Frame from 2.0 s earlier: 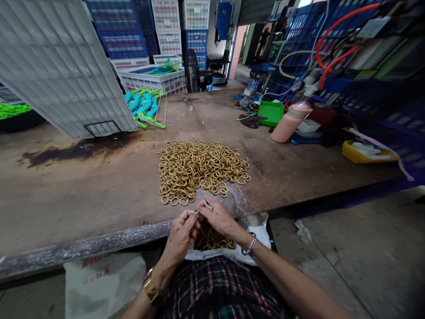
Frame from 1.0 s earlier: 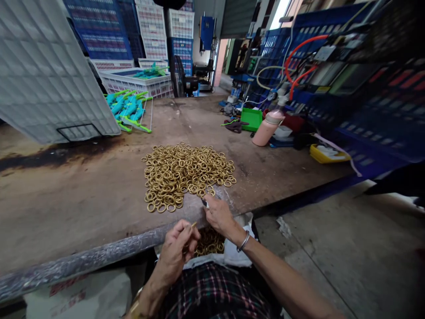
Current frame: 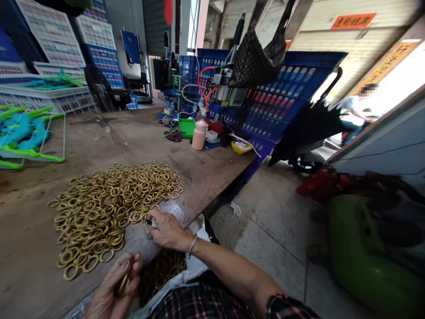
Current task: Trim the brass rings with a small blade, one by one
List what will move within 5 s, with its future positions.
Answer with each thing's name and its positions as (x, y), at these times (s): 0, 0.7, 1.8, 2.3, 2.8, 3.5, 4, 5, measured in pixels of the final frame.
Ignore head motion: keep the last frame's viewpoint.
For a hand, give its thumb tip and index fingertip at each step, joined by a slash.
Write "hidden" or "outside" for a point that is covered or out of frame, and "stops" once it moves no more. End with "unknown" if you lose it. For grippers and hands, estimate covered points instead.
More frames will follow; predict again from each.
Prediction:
small trimming blade: (152, 222) (150, 230) (144, 242) (143, 255) (142, 257) (163, 214) (149, 239) (143, 245)
brass ring: (149, 220) (138, 248) (133, 255) (131, 256) (129, 264) (129, 277) hidden hidden
brass ring: hidden (155, 219) (155, 219) (155, 219) (155, 219) (155, 219) (136, 246) (128, 262)
left hand: (131, 265)/(129, 254) (141, 253)/(144, 249) (131, 256)/(136, 258) (130, 256)/(133, 259) (129, 261)/(132, 271) (128, 266)/(131, 268) (123, 257)/(126, 259) (128, 263)/(133, 267)
right hand: (152, 227)/(146, 219) (137, 239)/(141, 243) (131, 247)/(134, 255) (148, 255)/(142, 257) (147, 254)/(142, 251) (161, 217)/(163, 213) (144, 241)/(140, 242) (131, 251)/(136, 259)

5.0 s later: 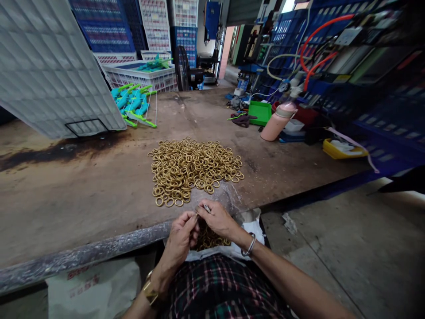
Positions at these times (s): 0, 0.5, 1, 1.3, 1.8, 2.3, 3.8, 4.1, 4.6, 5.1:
small trimming blade: (207, 208) (202, 215) (198, 217) (199, 216) (201, 218) (219, 182) (205, 207) (204, 208) (201, 216) (209, 204)
brass ring: (216, 184) (216, 184) (216, 184) (216, 184) (216, 184) hidden (195, 212) (196, 213) (196, 212) (206, 228)
left hand: (198, 215)/(197, 220) (194, 213)/(193, 219) (193, 213)/(192, 219) (193, 214)/(193, 220) (196, 219)/(194, 228) (197, 214)/(196, 219) (195, 212)/(195, 217) (196, 213)/(196, 219) (197, 214)/(195, 220) (206, 228)/(204, 238)
right hand: (197, 208)/(200, 216) (203, 216)/(198, 217) (203, 218)/(196, 216) (204, 218)/(197, 214) (205, 218)/(200, 216) (218, 183)/(220, 181) (196, 206)/(198, 213) (196, 207)/(197, 214) (205, 219)/(199, 218) (215, 207)/(210, 204)

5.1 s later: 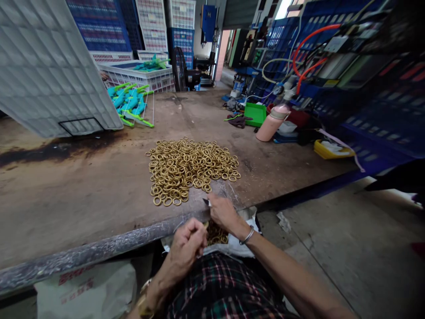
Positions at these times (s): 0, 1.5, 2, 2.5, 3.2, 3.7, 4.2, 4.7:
small trimming blade: (207, 203) (218, 186) (216, 196) (212, 196) (206, 203) (206, 203) (211, 192) (215, 196)
brass ring: hidden (211, 188) (205, 199) (203, 197) (205, 197) (204, 198) (213, 203) hidden
left hand: (205, 225)/(203, 236) (197, 236)/(196, 234) (205, 197)/(199, 193) (207, 197)/(205, 201) (206, 197)/(205, 203) (205, 198)/(204, 205) (212, 205)/(211, 211) (202, 199)/(202, 205)
right hand: (213, 206)/(208, 203) (215, 187)/(212, 188) (211, 197)/(208, 199) (205, 193)/(208, 202) (211, 205)/(205, 204) (209, 203)/(205, 202) (213, 195)/(209, 194) (205, 199)/(205, 207)

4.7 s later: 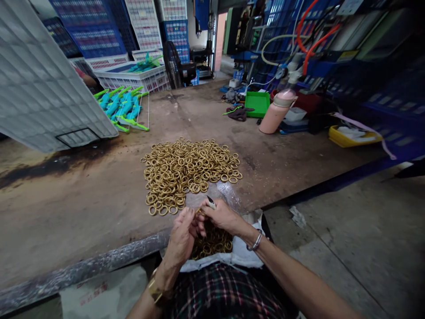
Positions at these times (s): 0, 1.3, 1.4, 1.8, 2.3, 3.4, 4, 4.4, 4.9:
small trimming blade: (211, 203) (207, 203) (207, 203) (202, 215) (201, 216) (200, 215) (197, 190) (205, 185) (200, 193)
brass ring: (199, 211) (198, 212) (197, 213) (196, 212) (195, 213) (195, 213) (189, 222) hidden hidden
left hand: (196, 209)/(197, 216) (196, 211)/(198, 216) (196, 212)/(198, 216) (195, 211)/(196, 216) (195, 212)/(196, 219) (195, 216)/(195, 224) (187, 213)/(189, 218) (182, 208)/(184, 218) (187, 209)/(189, 209)
right hand: (200, 208)/(201, 217) (199, 205)/(199, 211) (199, 204)/(198, 211) (205, 217)/(200, 218) (205, 218)/(199, 214) (203, 215)/(198, 214) (199, 193)/(198, 185) (201, 185)/(200, 186) (203, 195)/(199, 193)

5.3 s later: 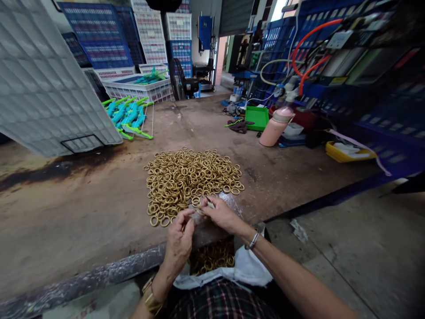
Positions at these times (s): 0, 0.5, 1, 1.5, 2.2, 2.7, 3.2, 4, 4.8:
small trimming blade: (211, 204) (209, 209) (208, 214) (200, 226) (200, 201) (204, 204) (206, 216) (200, 225) (203, 206)
brass ring: (199, 211) (198, 219) (197, 221) (196, 222) (194, 231) hidden hidden hidden hidden
brass ring: (196, 201) (196, 201) (196, 201) (196, 201) (196, 201) (197, 205) (194, 219) (195, 221) (203, 234)
left hand: (197, 220)/(196, 213) (196, 223)/(198, 226) (197, 222)/(197, 229) (197, 221)/(196, 230) (193, 224)/(195, 232) (189, 221)/(187, 225) (191, 220)/(192, 224) (195, 222)/(196, 232) (201, 230)/(203, 246)
right hand: (202, 209)/(202, 210) (200, 214)/(201, 219) (203, 214)/(200, 219) (206, 228)/(199, 224) (200, 203)/(201, 198) (200, 203)/(198, 202) (197, 215)/(197, 217) (204, 227)/(198, 226) (207, 209)/(204, 204)

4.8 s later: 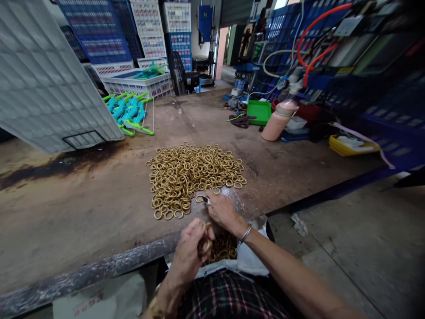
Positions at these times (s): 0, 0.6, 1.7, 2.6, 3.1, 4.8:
small trimming blade: (206, 200) (205, 202) (206, 213) (199, 220) (199, 220) (213, 199)
brass ring: (199, 198) (199, 204) (196, 218) (192, 219) (193, 222) hidden
left hand: (205, 223)/(207, 238) (192, 215)/(190, 221) (196, 217)/(195, 224) (193, 218)/(194, 228) (196, 223)/(195, 235) (201, 207)/(200, 213)
right hand: (210, 203)/(207, 199) (203, 203)/(201, 199) (201, 213)/(200, 217) (205, 223)/(198, 219) (207, 220)/(201, 216) (205, 204)/(206, 207)

